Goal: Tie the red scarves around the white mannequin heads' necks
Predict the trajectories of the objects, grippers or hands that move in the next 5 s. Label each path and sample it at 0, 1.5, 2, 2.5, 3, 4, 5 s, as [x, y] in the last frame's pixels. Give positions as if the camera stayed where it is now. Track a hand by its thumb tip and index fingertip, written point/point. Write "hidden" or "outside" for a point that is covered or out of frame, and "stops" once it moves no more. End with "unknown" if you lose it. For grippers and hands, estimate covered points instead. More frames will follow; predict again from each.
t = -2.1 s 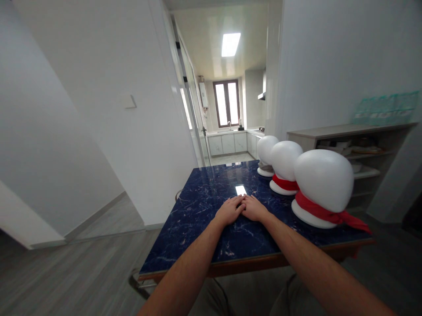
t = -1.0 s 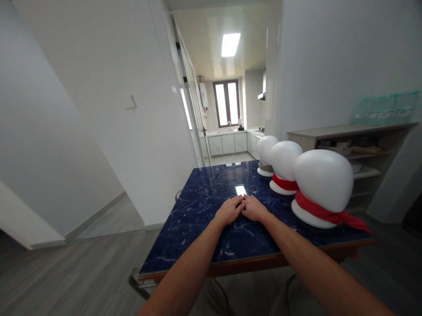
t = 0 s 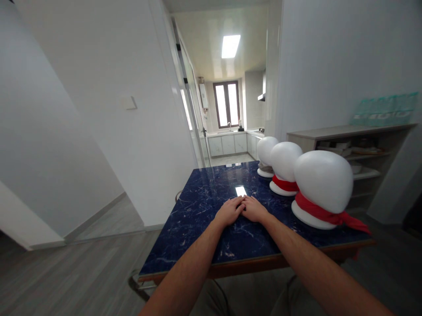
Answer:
white mannequin head: [322, 187] [322, 187] [319, 187] [307, 189] [237, 176] [231, 176] [232, 177]
coral red scarf: [324, 215] [324, 215] [324, 215] [308, 216] [242, 196] [242, 197] [250, 213]
left hand: [245, 205]/[246, 197] [241, 201]/[244, 201] [242, 202]/[244, 202] [242, 202]/[244, 205] [216, 190]/[216, 184] [239, 205]/[221, 187] [235, 202]/[228, 189]
right hand: [241, 210]/[235, 202] [280, 171]/[279, 165] [303, 174]/[322, 153] [290, 176]/[309, 153] [223, 166]/[234, 149] [246, 194]/[244, 186] [265, 230]/[261, 228]

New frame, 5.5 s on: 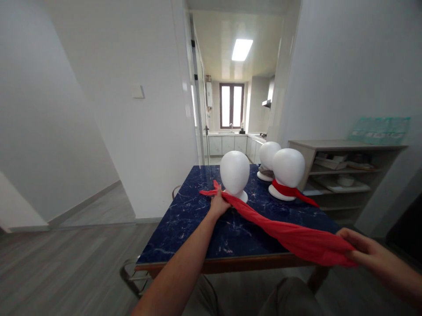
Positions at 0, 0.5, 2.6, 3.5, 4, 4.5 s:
white mannequin head: [235, 176] [235, 176] hidden [198, 158] [190, 163] [190, 163]
coral red scarf: [285, 220] [323, 227] [256, 231] stops

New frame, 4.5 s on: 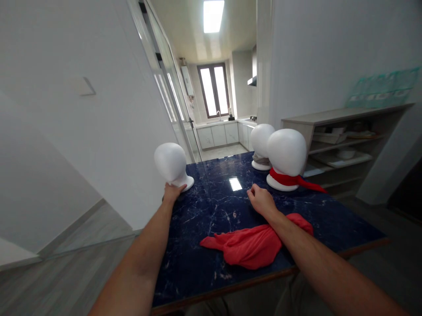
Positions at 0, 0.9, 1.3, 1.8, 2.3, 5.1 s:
white mannequin head: [286, 158] [286, 158] [287, 157] [278, 160] [226, 172] [225, 176]
deep red scarf: [292, 181] [292, 181] [288, 179] [282, 184] [234, 194] [396, 226]
left hand: [186, 185]/[171, 182] [207, 197]/[210, 198] [209, 196]/[212, 198] [212, 197]/[214, 199] [229, 209]/[219, 188] [209, 200]/[214, 197]
right hand: [249, 190]/[251, 194] [309, 170]/[306, 171] [292, 182]/[294, 176] [286, 179]/[288, 177] [238, 189]/[245, 188] unknown

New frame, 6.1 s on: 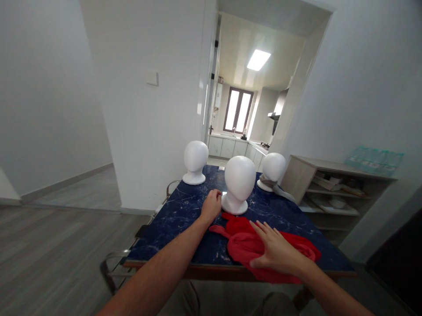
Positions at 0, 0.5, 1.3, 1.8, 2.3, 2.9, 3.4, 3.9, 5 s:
white mannequin head: [239, 183] [239, 183] [237, 181] [237, 180] [188, 170] stops
coral red scarf: [251, 248] [250, 235] [256, 237] stops
left hand: [218, 196]/[222, 195] [221, 196]/[222, 194] [231, 206]/[227, 191] [239, 198]/[229, 185] [193, 188]/[184, 178] unknown
right hand: [253, 262]/[250, 221] [252, 234]/[241, 220] [266, 202]/[265, 208] [264, 203]/[263, 207] [262, 203]/[261, 207] [262, 204]/[262, 208] [262, 203]/[262, 207] [262, 203]/[262, 207] [267, 197]/[267, 204]

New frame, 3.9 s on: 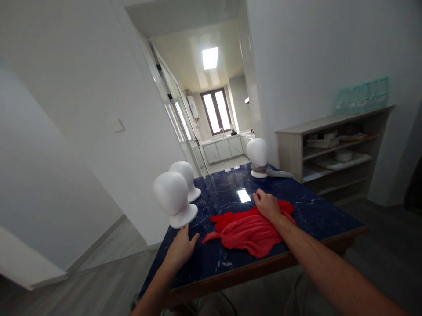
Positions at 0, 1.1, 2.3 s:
left hand: [203, 233]/[197, 225] [225, 205]/[229, 206] [222, 202]/[225, 204]
right hand: [255, 194]/[257, 198] [255, 187]/[259, 194] [264, 170]/[267, 168]

